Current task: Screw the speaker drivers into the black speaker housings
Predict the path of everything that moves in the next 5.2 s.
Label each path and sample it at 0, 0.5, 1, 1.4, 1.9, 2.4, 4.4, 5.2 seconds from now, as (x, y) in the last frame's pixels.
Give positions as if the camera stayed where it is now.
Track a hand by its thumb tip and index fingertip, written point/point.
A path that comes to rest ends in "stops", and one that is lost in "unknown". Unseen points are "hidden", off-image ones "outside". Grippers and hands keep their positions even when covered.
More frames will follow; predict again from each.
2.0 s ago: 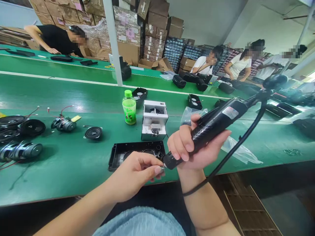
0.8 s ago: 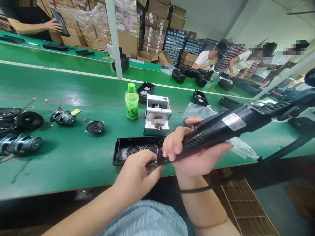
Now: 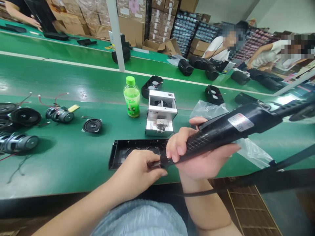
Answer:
black electric screwdriver: (214, 134) (206, 129) (208, 125) (195, 120) (184, 114) stops
square speaker driver with red wire: (93, 125) (93, 125) (93, 125) (93, 126) (139, 173) (174, 153) (152, 154) (152, 152)
square speaker driver with red wire: (26, 142) (26, 142) (26, 142) (26, 142) (26, 142) (26, 142) (122, 153) (133, 155)
left hand: (162, 168)/(155, 177) (158, 161)/(155, 173) (144, 153)/(138, 127) (102, 127)/(99, 117) (141, 176)/(140, 163) (77, 115)/(70, 111) (123, 160)/(124, 147) (127, 160)/(127, 154)
right hand: (250, 140)/(194, 122) (239, 133)/(192, 119) (256, 122)/(205, 109) (193, 115)/(188, 114) unknown

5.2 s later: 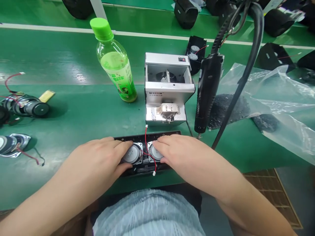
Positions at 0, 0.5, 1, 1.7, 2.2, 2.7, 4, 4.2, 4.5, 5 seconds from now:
black rectangular speaker housing: (146, 155) (146, 155) (146, 155) (146, 155) (146, 155) hidden (131, 154) stops
right hand: (164, 158)/(156, 152) (165, 158)/(155, 150) (168, 160)/(159, 156) (167, 160)/(158, 153) (165, 161)/(156, 152) (204, 102)/(207, 86) unknown

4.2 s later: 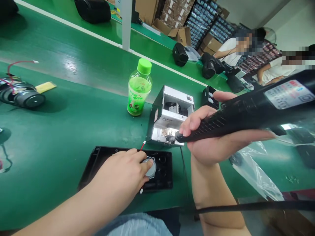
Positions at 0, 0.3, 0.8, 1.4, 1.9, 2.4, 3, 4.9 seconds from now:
black electric screwdriver: (249, 113) (251, 117) (243, 152) (224, 142) (216, 151) (255, 143) (245, 118) (269, 208)
square speaker driver with red wire: (149, 168) (149, 168) (149, 167) (150, 167) (150, 166) (149, 168) (150, 168) (154, 173)
left hand: (142, 173)/(147, 168) (142, 173)/(148, 165) (143, 176)/(148, 164) (144, 173)/(148, 164) (145, 173)/(149, 163) (143, 175)/(147, 165) (144, 175)/(148, 164) (157, 178)/(155, 166)
right hand: (285, 112)/(215, 98) (291, 118)/(222, 101) (298, 171)/(218, 126) (246, 166)/(196, 127) (217, 175)/(180, 138) unknown

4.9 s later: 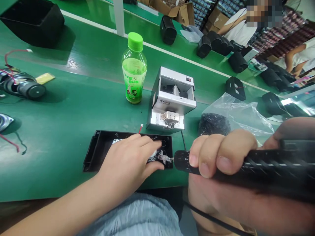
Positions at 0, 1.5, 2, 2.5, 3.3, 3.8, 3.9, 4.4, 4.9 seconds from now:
black electric screwdriver: (261, 169) hidden (237, 175) (277, 116) (266, 145) (259, 85) (249, 85) (249, 73) (268, 153)
left hand: (156, 159)/(154, 148) (144, 156)/(149, 151) (158, 168)/(159, 171) (145, 152)/(147, 148) (145, 156)/(148, 147) stops

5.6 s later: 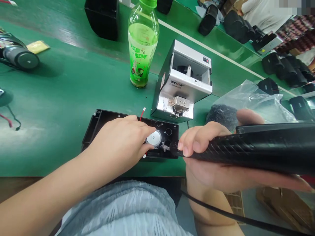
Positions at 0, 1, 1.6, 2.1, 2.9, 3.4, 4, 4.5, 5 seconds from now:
black rectangular speaker housing: (131, 134) (134, 136) (143, 144) (152, 147) stops
square speaker driver with red wire: (154, 138) (154, 139) (162, 147) (166, 148) (169, 150) stops
left hand: (147, 144)/(153, 134) (147, 145)/(150, 137) (154, 152)/(157, 148) (149, 148)/(151, 141) (173, 142)/(176, 143) (194, 144)/(187, 148) (183, 60)/(179, 67) (183, 59)/(176, 70) (125, 96)/(119, 105)

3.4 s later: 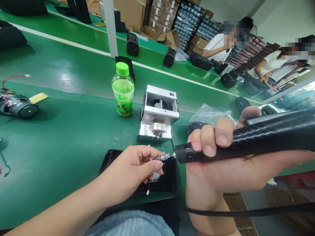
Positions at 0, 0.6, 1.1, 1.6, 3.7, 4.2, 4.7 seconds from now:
black electric screwdriver: (253, 138) (271, 103) (201, 100) (228, 120) (206, 134) (186, 102) (172, 200)
square speaker driver with red wire: (155, 174) (155, 174) (155, 174) (155, 174) (149, 170) (149, 171) (149, 174)
left hand: (168, 164)/(165, 167) (155, 99)/(155, 102) (154, 99)/(152, 105) (114, 128)/(109, 136) (121, 194)/(115, 146) (121, 196)/(115, 145) (122, 192)/(115, 144)
right hand: outside/(250, 110) outside/(251, 83) (230, 107)/(180, 95) (274, 113)/(211, 100) (268, 138)/(207, 95) (179, 104)/(151, 108) (194, 188)/(170, 173)

